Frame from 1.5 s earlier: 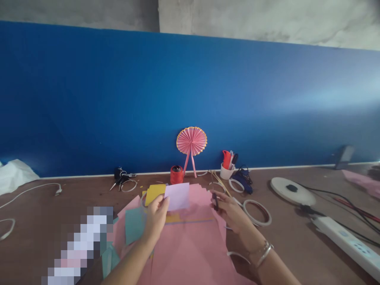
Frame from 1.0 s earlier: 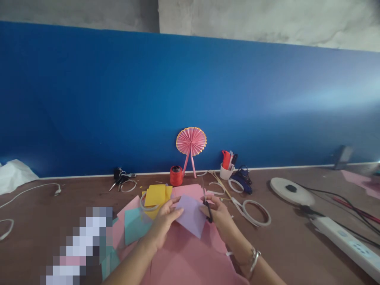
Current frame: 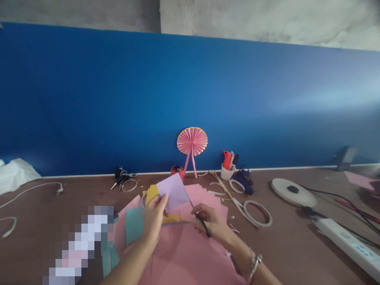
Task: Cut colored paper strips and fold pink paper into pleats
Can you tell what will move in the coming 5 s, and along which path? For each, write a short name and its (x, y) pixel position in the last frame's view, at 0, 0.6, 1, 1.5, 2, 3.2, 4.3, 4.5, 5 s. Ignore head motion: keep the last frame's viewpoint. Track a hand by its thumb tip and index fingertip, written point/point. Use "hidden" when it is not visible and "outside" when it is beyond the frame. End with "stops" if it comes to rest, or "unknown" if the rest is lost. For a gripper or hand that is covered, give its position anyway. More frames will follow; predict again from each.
black-handled scissors: (197, 215) (197, 214) (208, 206) (199, 214) stops
right hand: (190, 221)/(192, 215) (189, 219)/(192, 214) (201, 209)/(202, 206) (193, 220)/(194, 216) stops

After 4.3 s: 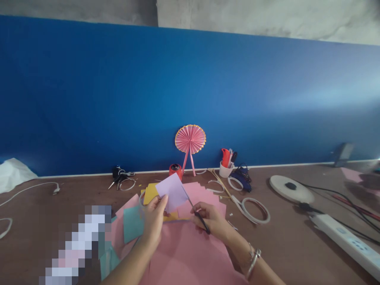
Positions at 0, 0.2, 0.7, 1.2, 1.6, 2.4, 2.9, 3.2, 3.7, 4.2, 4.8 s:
purple paper square: (172, 192) (172, 192) (172, 192) (172, 192) (172, 192) (168, 193) (174, 199) stops
black-handled scissors: (196, 212) (196, 212) (196, 212) (196, 212) (196, 212) (199, 217) (205, 222) (206, 224) stops
right hand: (191, 218)/(192, 214) (191, 218)/(192, 214) (191, 217)/(192, 214) (191, 217)/(192, 215) (191, 218)/(192, 214) (197, 227)/(197, 222) (207, 235)/(204, 229) (207, 237)/(204, 230) stops

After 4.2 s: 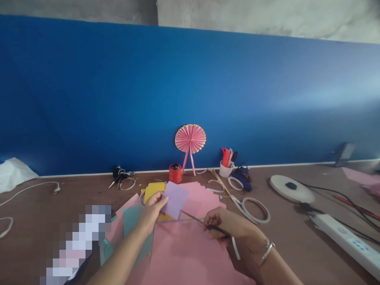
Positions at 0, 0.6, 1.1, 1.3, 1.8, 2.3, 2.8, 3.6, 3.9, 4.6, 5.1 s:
purple paper square: (175, 200) (174, 200) (176, 201) (176, 201) (176, 201) (169, 196) (161, 196) (159, 200) stops
black-handled scissors: (206, 224) (206, 225) (206, 225) (206, 225) (206, 225) (210, 213) (214, 201) (214, 203) (217, 201) stops
pink sheet with yellow and purple trim: (186, 252) (186, 252) (186, 252) (186, 252) (186, 252) (186, 252) (186, 252) (186, 252) (186, 252) (190, 250) (190, 259)
left hand: (170, 197)/(171, 196) (170, 197)/(171, 195) (172, 198)/(172, 196) (171, 198)/(172, 196) (171, 198)/(172, 197) (164, 195)/(163, 191) (160, 205)/(165, 193) (178, 214)/(183, 211) (180, 213)/(182, 214) (189, 214)/(188, 199) (204, 249)/(212, 240)
right hand: (209, 238)/(206, 232) (208, 239)/(205, 232) (207, 238)/(204, 232) (207, 237)/(204, 232) (207, 238)/(205, 233) (209, 220)/(208, 214) (218, 204)/(217, 200) (215, 201)/(213, 200) (206, 206)/(202, 207) (189, 213)/(189, 214) (211, 209)/(207, 212)

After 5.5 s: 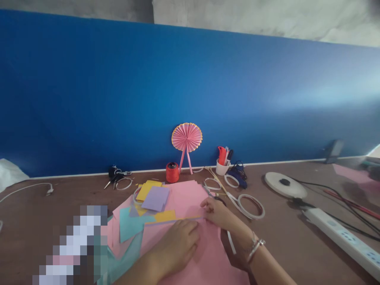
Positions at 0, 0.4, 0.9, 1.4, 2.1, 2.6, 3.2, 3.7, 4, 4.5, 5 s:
black-handled scissors: (213, 197) (213, 197) (213, 197) (213, 197) (213, 197) (213, 197) (213, 197) (213, 199) (206, 202) (197, 206) (193, 210)
pink sheet with yellow and purple trim: (184, 253) (184, 253) (183, 253) (183, 254) (183, 254) (183, 252) (182, 248) (181, 241) (180, 236) stops
left hand: (196, 244)/(201, 242) (195, 241)/(203, 236) (194, 243)/(202, 240) (195, 243)/(202, 239) (201, 244)/(205, 230) (196, 244)/(203, 233) (189, 221)/(193, 209) (178, 207)/(180, 204) (173, 201)/(174, 198) (171, 200)/(170, 195) (172, 202)/(172, 201)
right hand: (208, 216)/(201, 209) (209, 216)/(201, 208) (209, 217)/(201, 208) (209, 217)/(201, 208) (210, 217)/(202, 208) (208, 210)/(206, 214) (202, 211)/(201, 213) (217, 203)/(216, 198) (208, 205)/(204, 193) (193, 211)/(190, 207) (190, 216)/(187, 211)

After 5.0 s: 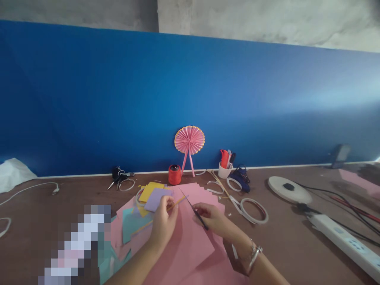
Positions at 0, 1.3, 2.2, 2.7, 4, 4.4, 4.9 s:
black-handled scissors: (196, 212) (196, 210) (214, 208) (208, 203) (216, 201) (223, 202) (216, 201)
pink sheet with yellow and purple trim: (183, 237) (184, 238) (185, 204) (185, 226) (186, 229) (185, 227) (186, 232)
left hand: (174, 205)/(174, 203) (175, 205)/(175, 202) (165, 193)/(163, 189) (152, 189)/(149, 179) (197, 248)/(204, 231) (194, 243)/(201, 233) (198, 254)/(207, 239)
right hand: (192, 219)/(190, 213) (192, 217)/(191, 212) (210, 198)/(209, 203) (206, 217)/(198, 213) (217, 206)/(209, 199) (220, 201)/(215, 198) (244, 205)/(242, 203)

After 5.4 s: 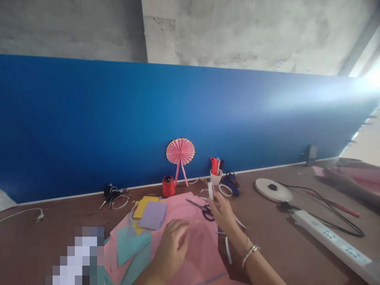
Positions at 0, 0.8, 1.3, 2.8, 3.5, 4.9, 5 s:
large white tape roll: (211, 192) (189, 206) (206, 193) (187, 209) (187, 210) (193, 205) (191, 206)
white tape backing strip: (228, 250) (209, 268) (197, 280) hidden hidden hidden hidden
left hand: (187, 235)/(194, 228) (177, 221)/(178, 210) (204, 279)/(215, 265) (178, 222)/(181, 211) (180, 222)/(179, 214) (182, 232)/(188, 225) (176, 221)/(180, 211)
right hand: (208, 199)/(209, 203) (192, 220)/(187, 221) (205, 203)/(204, 207) (190, 226)/(188, 229) (189, 226)/(187, 230) (194, 218)/(192, 221) (193, 221)/(190, 223)

